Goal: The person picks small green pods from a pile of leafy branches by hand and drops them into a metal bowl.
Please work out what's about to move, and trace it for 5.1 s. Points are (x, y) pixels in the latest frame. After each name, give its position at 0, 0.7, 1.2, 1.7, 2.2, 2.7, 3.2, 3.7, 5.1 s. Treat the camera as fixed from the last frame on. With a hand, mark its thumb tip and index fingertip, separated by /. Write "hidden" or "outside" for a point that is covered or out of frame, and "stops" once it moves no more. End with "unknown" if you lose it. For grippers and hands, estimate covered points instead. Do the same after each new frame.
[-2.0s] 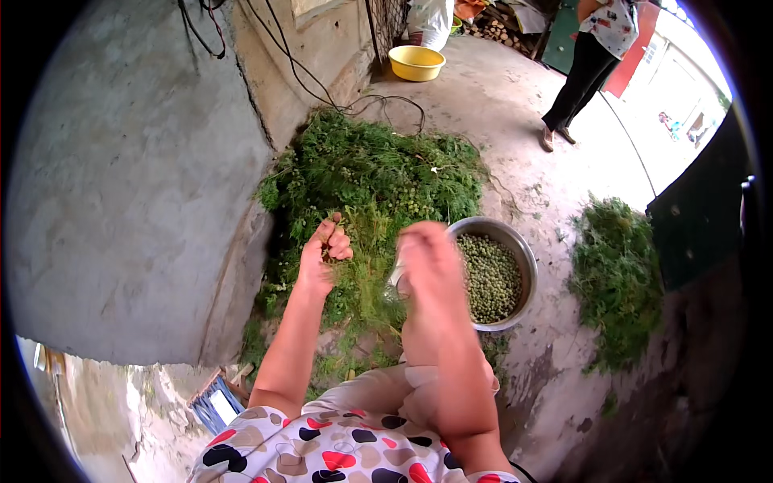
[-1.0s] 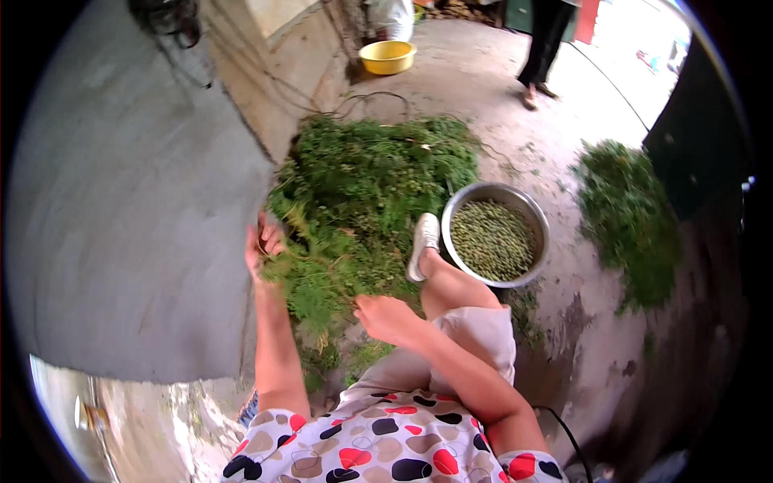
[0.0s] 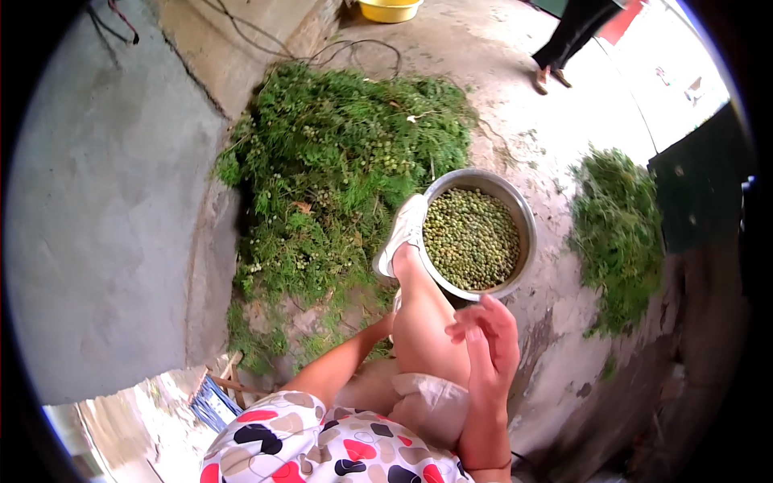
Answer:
left hand: (415, 322)/(414, 327) (412, 319)/(410, 325) (317, 290)/(333, 293) (124, 396)/(135, 339) (278, 369)/(270, 349) (308, 296)/(306, 281) (343, 150)/(341, 138) (329, 152)/(327, 159) (354, 218)/(353, 212)
right hand: (473, 333)/(485, 298) (443, 328)/(439, 316) (402, 351)/(404, 332) (318, 322)/(328, 306) (267, 385)/(262, 361) (377, 282)/(368, 274) (397, 269)/(389, 265) (393, 270)/(386, 268) (384, 274)/(377, 271)

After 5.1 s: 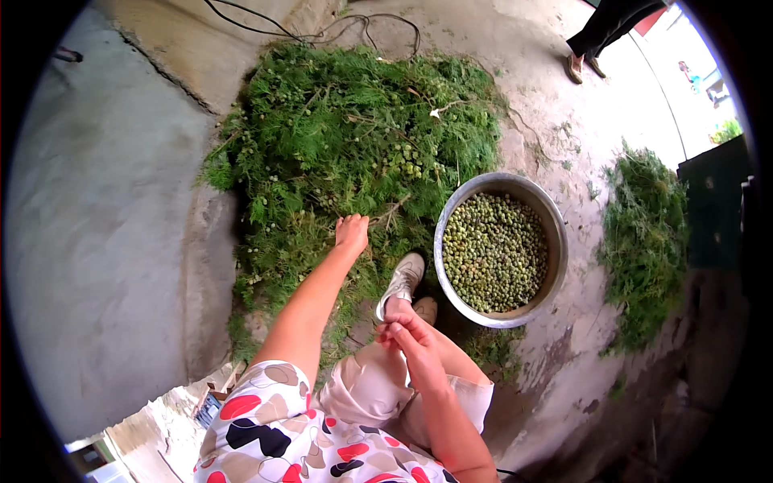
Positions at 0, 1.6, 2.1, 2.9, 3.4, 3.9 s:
leafy branch with a forked woody stem: (362, 220) (403, 350) (452, 266) (434, 222) (422, 206) (352, 216)
left hand: (364, 228)/(364, 220) (366, 365)/(397, 369) (408, 326)/(437, 324) (427, 234)/(446, 230) (410, 250)/(388, 208) (379, 224)/(394, 226)
right hand: (396, 325)/(387, 319) (459, 386)/(425, 370) (453, 304)/(443, 294) (456, 271)/(453, 242) (443, 280)/(468, 239) (402, 292)/(407, 263)

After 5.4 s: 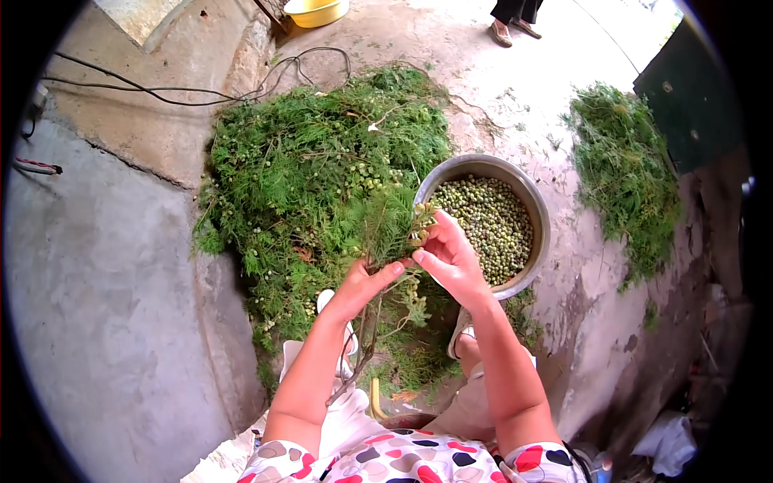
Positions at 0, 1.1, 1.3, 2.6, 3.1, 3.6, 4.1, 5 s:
left hand: (402, 264)/(409, 258) (376, 251)/(375, 274) (377, 252)/(377, 275) (392, 255)/(390, 276) (392, 251)/(397, 254) (394, 257)/(394, 251) (399, 262)/(404, 259) (393, 265)/(395, 276)
right hand: (420, 254)/(432, 208) (495, 205)/(492, 195) (492, 212)/(477, 210) (447, 240)/(443, 224) (419, 253)/(409, 234) (423, 243)/(411, 224) (483, 214)/(456, 207) (507, 207)/(499, 199)

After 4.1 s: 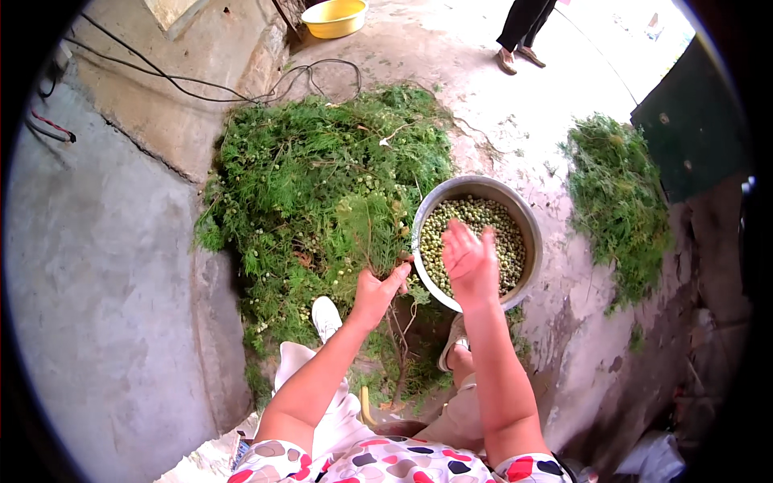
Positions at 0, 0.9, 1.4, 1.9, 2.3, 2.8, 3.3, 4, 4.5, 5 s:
leafy branch with a forked woody stem: (384, 266) (387, 270) (393, 268) (396, 267) (398, 264) (399, 266) (398, 272) (401, 271) (377, 304) (395, 362)
left hand: (407, 267)/(411, 265) (401, 269)/(402, 280) (401, 264)/(401, 279) (405, 266)/(406, 285) (409, 270)/(408, 282) (415, 269)/(415, 286) (412, 277)/(411, 289) (413, 275)/(412, 290) (389, 309)/(389, 317) (411, 369)/(410, 373)
right hand: (486, 227)/(461, 219) (508, 221)/(501, 215) (460, 241)/(446, 231) (433, 249)/(426, 243) (432, 251)/(432, 242) (445, 248)/(446, 242) (447, 248)/(436, 237) (457, 242)/(456, 232) (471, 291)/(469, 278) (456, 362)/(450, 337)

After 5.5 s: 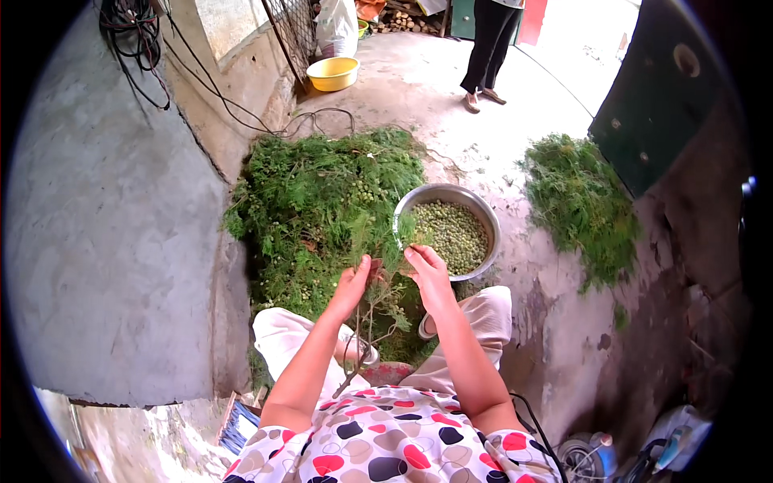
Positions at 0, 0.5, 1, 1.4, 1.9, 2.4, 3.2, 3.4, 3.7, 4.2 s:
leafy branch with a forked woody stem: (374, 270) (381, 269) (372, 274) (341, 271) (333, 256) (339, 274) (368, 270) (368, 272) (378, 273) (390, 269)
left hand: (364, 255)/(378, 264) (355, 258)/(360, 279) (377, 262)/(375, 247) (338, 233)/(342, 233) (320, 226)/(325, 221) (335, 249)/(330, 235) (359, 242)/(373, 244) (372, 245)/(377, 245) (380, 244)/(382, 246) (393, 251)/(393, 256)
right hand: (410, 251)/(406, 249) (414, 240)/(412, 239) (379, 250)/(377, 248) (496, 234)/(491, 227) (493, 247)/(486, 246) (434, 265)/(431, 262) (376, 248)/(375, 238) (384, 249)/(387, 238) (402, 242)/(407, 231) (411, 253)/(401, 239)

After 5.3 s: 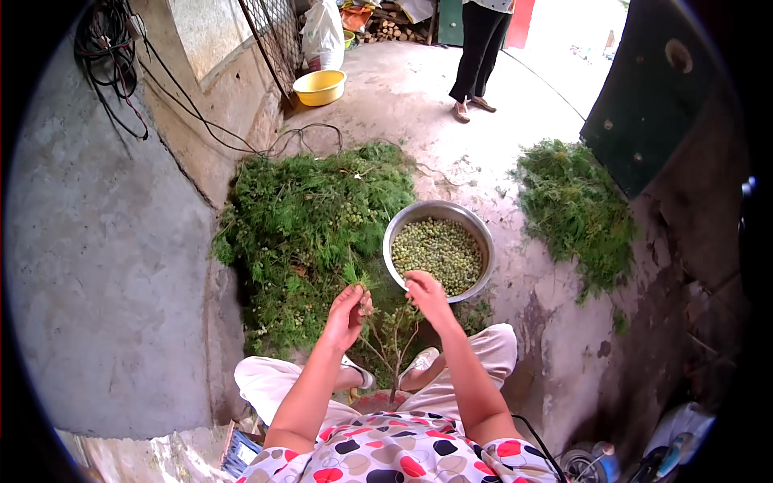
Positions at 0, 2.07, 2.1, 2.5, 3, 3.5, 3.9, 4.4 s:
leafy branch with a forked woody stem: (377, 314) (338, 301) (338, 301) (331, 312) (353, 303) (369, 294) (360, 304) (363, 301)
left hand: (359, 287)/(361, 293) (362, 323)/(366, 316) (359, 322)/(363, 314) (348, 330)/(349, 321) (367, 334)/(368, 319) (344, 310)/(349, 313) (341, 297)/(346, 297) (354, 299)/(350, 298)
right hand: (410, 283)/(409, 273) (366, 347)/(359, 330) (367, 344)/(357, 329) (365, 346)/(367, 340) (361, 317)/(363, 305) (363, 311)/(365, 308) (364, 313)/(364, 312) (378, 293)/(382, 275)

